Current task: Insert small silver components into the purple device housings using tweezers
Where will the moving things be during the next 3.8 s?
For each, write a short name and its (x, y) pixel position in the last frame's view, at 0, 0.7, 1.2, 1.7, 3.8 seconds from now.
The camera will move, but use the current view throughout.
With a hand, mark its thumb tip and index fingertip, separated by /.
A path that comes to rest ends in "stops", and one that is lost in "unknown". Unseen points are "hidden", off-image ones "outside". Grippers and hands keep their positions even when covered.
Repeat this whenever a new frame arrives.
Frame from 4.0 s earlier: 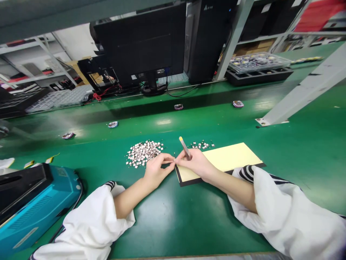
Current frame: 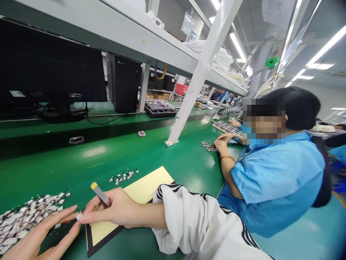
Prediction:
metal tweezers with yellow end: (101, 196) (103, 191) (108, 185) (106, 188) (74, 248)
small silver component: (79, 216) (85, 207) (86, 204) (86, 207) hidden
right hand: (78, 229)/(83, 217) (82, 220)/(86, 210) (88, 206)/(90, 207) (89, 209)/(92, 211) (90, 237)/(93, 229)

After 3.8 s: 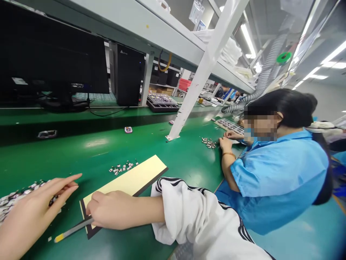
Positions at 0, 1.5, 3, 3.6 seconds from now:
metal tweezers with yellow end: (75, 230) (97, 183) (109, 172) (144, 183)
purple device housing: (48, 134) (48, 134) (48, 134) (7, 142)
left hand: (73, 190)/(79, 180) (81, 203)/(77, 198) (88, 206)/(85, 173) (11, 146)/outside
right hand: (90, 221)/(92, 214) (81, 201)/(87, 204) (93, 193)/(101, 189) (141, 195)/(145, 191)

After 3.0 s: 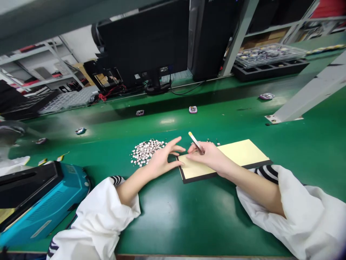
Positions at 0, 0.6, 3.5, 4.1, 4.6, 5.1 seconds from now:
metal tweezers with yellow end: (196, 143) (229, 164) hidden hidden (241, 163) (205, 164)
purple device housing: (140, 113) (136, 112) hidden hidden (143, 151) (170, 165)
left hand: (183, 163)/(182, 139) (138, 116)/(134, 108) (168, 192)/(150, 191) (167, 186)/(148, 188) (177, 175)/(170, 173) (182, 179)/(176, 175)
right hand: (185, 155)/(189, 154) (224, 174)/(230, 172) unknown

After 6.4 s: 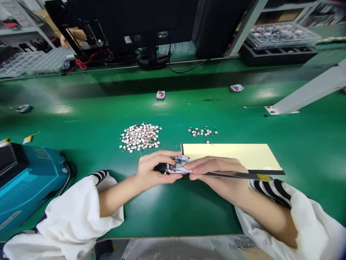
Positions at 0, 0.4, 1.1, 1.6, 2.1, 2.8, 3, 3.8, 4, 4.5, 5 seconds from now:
metal tweezers with yellow end: (224, 175) (223, 168) (224, 170) (226, 174) (225, 177) (227, 176) (230, 179) (233, 176) (234, 177) (230, 175) (254, 161)
left hand: (182, 177)/(176, 166) (182, 180)/(175, 170) (182, 178)/(177, 169) (182, 178)/(177, 169) (182, 178)/(177, 169) (182, 179)/(178, 165) (183, 180)/(178, 168) (183, 179)/(176, 170) (182, 179)/(176, 170) (183, 178)/(179, 171) (119, 99)/(116, 101)
right hand: (193, 178)/(193, 175) (192, 179)/(196, 172) (193, 176)/(195, 171) (193, 178)/(194, 174) (194, 179)/(192, 176) (193, 178)/(194, 175) (194, 179)/(193, 177) (195, 180)/(199, 179) (195, 179)/(198, 180) (194, 175)/(197, 175) (215, 154)/(225, 152)

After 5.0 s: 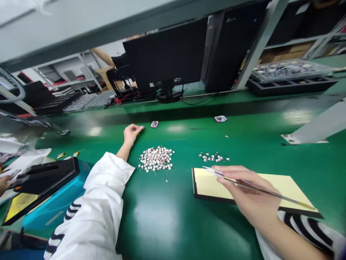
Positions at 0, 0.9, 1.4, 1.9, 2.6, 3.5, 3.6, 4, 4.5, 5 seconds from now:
metal tweezers with yellow end: (254, 188) (247, 177) (248, 180) (222, 181) (231, 205) (231, 190) (229, 189) (231, 193) (232, 195) (231, 201)
purple device housing: (155, 124) (152, 126) (180, 150) (190, 175) (191, 180) (191, 180) (191, 180) (191, 181) (191, 183) (190, 184)
left hand: (143, 126)/(140, 127) (154, 128)/(155, 126) (177, 153)/(175, 133) (190, 183)/(191, 165) (193, 190)/(194, 182) (193, 195)/(186, 189) (192, 194)/(186, 188) (192, 194)/(189, 191) (193, 197)/(189, 189) (193, 198)/(189, 188)
right hand: (221, 179)/(226, 177) (216, 172)/(220, 170) (215, 176)/(219, 174) (201, 182)/(200, 178) (204, 198)/(201, 196) (203, 192)/(205, 188) (203, 193)/(205, 188) (202, 194)/(203, 190) (204, 197)/(206, 193) (204, 201)/(203, 196)

